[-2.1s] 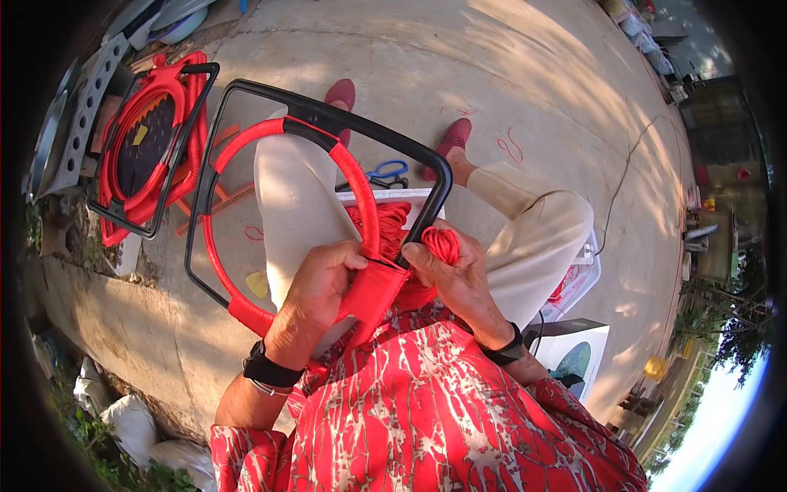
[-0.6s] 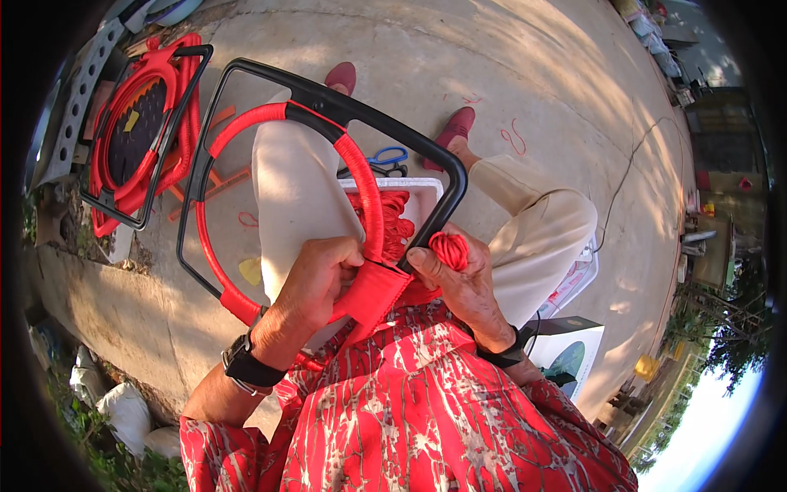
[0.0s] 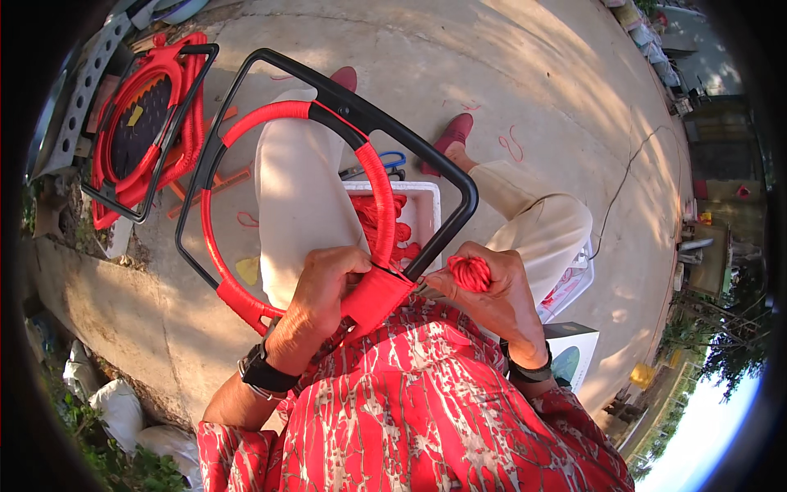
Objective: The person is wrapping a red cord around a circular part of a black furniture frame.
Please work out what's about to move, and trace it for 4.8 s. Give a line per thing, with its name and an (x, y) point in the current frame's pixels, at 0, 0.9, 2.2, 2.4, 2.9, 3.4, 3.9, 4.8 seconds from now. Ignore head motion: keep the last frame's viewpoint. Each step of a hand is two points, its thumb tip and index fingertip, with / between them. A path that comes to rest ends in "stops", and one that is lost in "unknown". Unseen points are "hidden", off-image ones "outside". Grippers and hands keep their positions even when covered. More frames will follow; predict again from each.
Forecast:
black furniture frame with red-wrapped ring: (314, 207) (311, 198) (323, 201) (323, 202) (329, 208) (328, 206) (338, 207) (340, 207)
bundle of red cord: (469, 273) (408, 277) (448, 285) (451, 291) (472, 296) (466, 303) (476, 309) (474, 313)
left hand: (361, 266)/(368, 271) (376, 256)/(380, 260) (371, 251)/(390, 260) (371, 254)/(385, 266) (367, 254)/(383, 267) (373, 255)/(375, 258) (377, 266)/(383, 267) (398, 301)/(403, 280)
right hand: (428, 284)/(443, 274) (408, 282)/(403, 257) (428, 257)/(416, 231) (428, 296)/(412, 281) (442, 302)/(441, 300) (435, 309)/(439, 306) (444, 320)/(446, 320) (451, 315)/(445, 319)

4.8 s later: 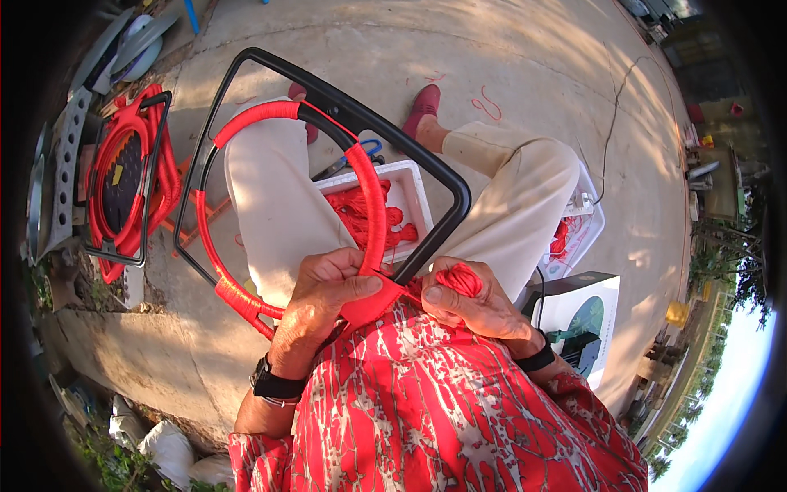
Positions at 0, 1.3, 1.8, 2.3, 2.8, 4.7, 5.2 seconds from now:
black furniture frame with red-wrapped ring: (305, 207) (290, 211) (272, 215) (266, 211) (276, 209) stops
bundle of red cord: (457, 283) (448, 247) (450, 219) (455, 209) (412, 234) stops
left hand: (381, 285)/(384, 264) (383, 260)/(384, 250) (340, 220)/(357, 220) (343, 229)/(348, 212) (352, 227)/(358, 218) (349, 241)/(347, 235) (351, 235)/(348, 227)
right hand: (432, 289)/(430, 295) (421, 246)/(428, 254) (434, 191)/(432, 209) (437, 186)/(432, 196) (375, 239)/(382, 230) (377, 233)/(386, 243) (373, 239)/(384, 240)

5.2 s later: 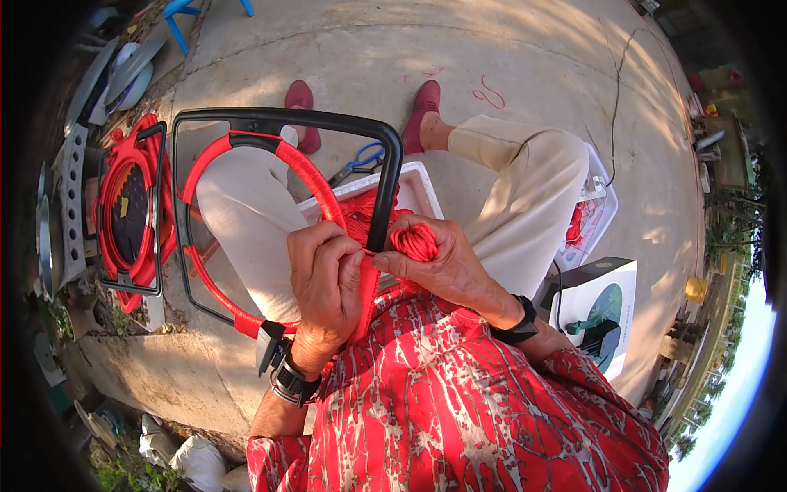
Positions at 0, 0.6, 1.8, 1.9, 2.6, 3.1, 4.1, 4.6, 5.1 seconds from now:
black furniture frame with red-wrapped ring: (283, 234) (282, 236) (269, 233) (266, 235) (153, 292) (160, 281) (306, 209) (291, 212) (291, 215)
bundle of red cord: (414, 244) (414, 245) (410, 258) (404, 262) (294, 431) (307, 436) (439, 208) (431, 219) (431, 227)
left hand: (358, 252)/(354, 245) (355, 243)/(349, 251) (319, 248)/(336, 253) (311, 248)/(331, 255) (139, 349)/(172, 351) (155, 345)/(191, 351) (343, 184)/(367, 198) (383, 236)/(388, 222) (387, 243)/(391, 232)
right hand: (379, 254)/(391, 253) (382, 252)/(390, 247) (379, 273)/(377, 277) (374, 279)/(373, 283) (293, 454)/(255, 443) (315, 447)/(263, 445) (409, 207)/(402, 207) (403, 221)/(407, 227) (400, 227)/(402, 233)

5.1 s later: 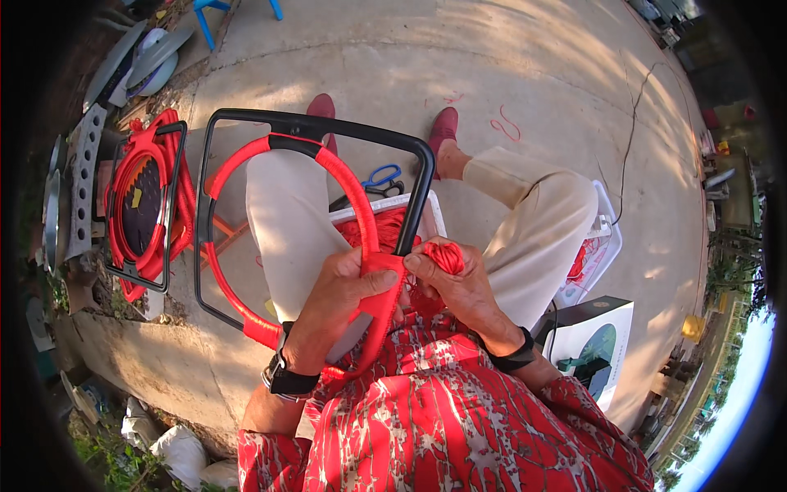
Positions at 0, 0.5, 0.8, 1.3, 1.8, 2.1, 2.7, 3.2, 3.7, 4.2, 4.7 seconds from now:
black furniture frame with red-wrapped ring: (307, 236) (307, 241) (304, 243) (306, 250) (297, 259) (294, 260) (275, 256) (270, 243) (316, 252) (306, 229) (291, 227)
bundle of red cord: (440, 262) (440, 260) (439, 264) (451, 275) (463, 326) (465, 314) (474, 261) (515, 228) (482, 220) (449, 178) (440, 169)
left hand: (398, 275)/(401, 262) (395, 274)/(396, 267) (394, 263)/(391, 256) (392, 263)/(388, 258) (374, 252)/(378, 254) (366, 251)/(372, 250) (377, 296)/(371, 267) (431, 324)/(432, 266) (373, 264)/(400, 248) (371, 248)/(389, 236) (370, 265)/(378, 248)
right hand: (411, 259)/(411, 265) (408, 264)/(412, 268) (408, 266)/(409, 272) (425, 284)/(424, 285) (453, 323)/(440, 312) (448, 338)/(446, 329) (445, 270)/(428, 242) (450, 254)/(431, 235) (434, 239)/(419, 221) (420, 185)/(405, 179) (409, 178)/(396, 170)

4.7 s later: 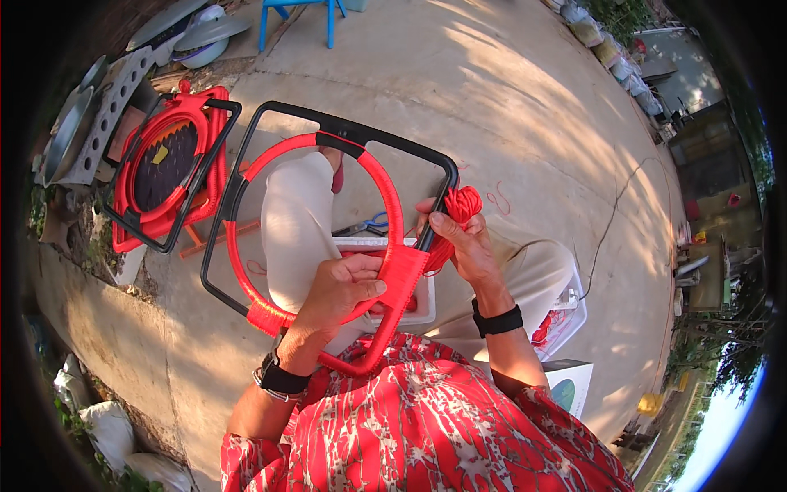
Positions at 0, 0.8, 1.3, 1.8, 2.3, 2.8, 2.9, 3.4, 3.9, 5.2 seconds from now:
black furniture frame with red-wrapped ring: (322, 231) (325, 220) (226, 238) (202, 252) (346, 267) (324, 272) (311, 272) (308, 265) (313, 267) (327, 251)
bundle of red cord: (457, 215) (471, 246) (456, 262) (400, 283) (364, 254) (330, 247) (324, 242) (328, 356) (333, 410) (461, 296)
left hand: (384, 281)/(390, 270) (380, 272)/(388, 265) (164, 305)/(231, 280) (133, 419)/(204, 405) (268, 334)/(323, 329) (263, 322)/(310, 328) (258, 314)/(304, 316) (231, 302)/(271, 291) (265, 328)/(300, 327) (387, 255)/(396, 261)
right hand: (434, 216)/(422, 209) (434, 249)/(423, 232) (425, 256)/(402, 243) (333, 352)/(303, 310) (307, 275)/(293, 266) (283, 260)/(286, 267) (281, 252)/(287, 266) (292, 345)/(272, 318) (325, 392)/(280, 361) (435, 292)/(438, 298)

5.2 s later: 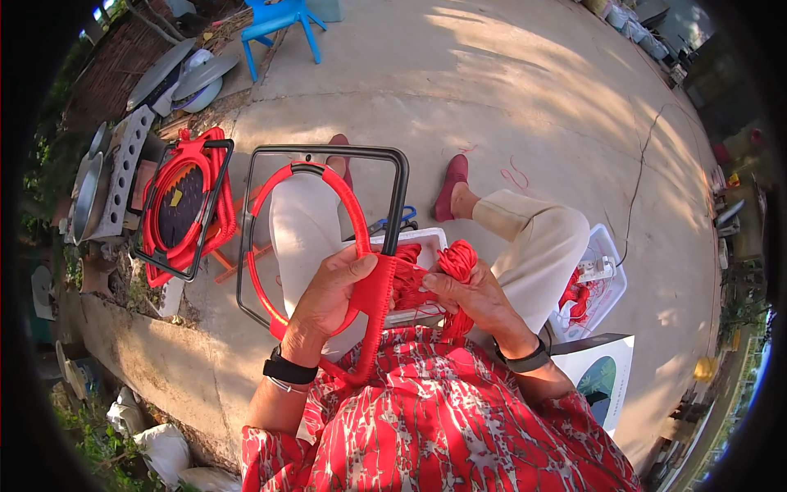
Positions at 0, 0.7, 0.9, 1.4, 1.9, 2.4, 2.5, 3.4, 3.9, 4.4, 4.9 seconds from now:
bundle of red cord: (457, 280) (458, 264) (453, 228) (436, 196) (424, 203) (404, 210) (403, 210) (423, 252) (494, 284) (482, 319) (426, 271)
left hand: (370, 250)/(386, 254) (385, 253)/(396, 258) (385, 250)/(395, 253) (393, 254)/(396, 249) (385, 252)/(386, 234) (373, 254)/(382, 240) (372, 254)/(381, 240) (376, 261)/(378, 238) (370, 257)/(373, 237) (372, 256)/(376, 251) (371, 266)/(375, 260)
right hand: (428, 279)/(435, 285) (441, 268)/(452, 259) (456, 249)/(462, 228) (394, 223)/(396, 218) (385, 242)/(380, 217) (418, 267)/(429, 274) (414, 258)/(419, 252) (454, 262)/(455, 242) (496, 263)/(482, 271) (468, 338)/(471, 320) (411, 267)/(411, 266)

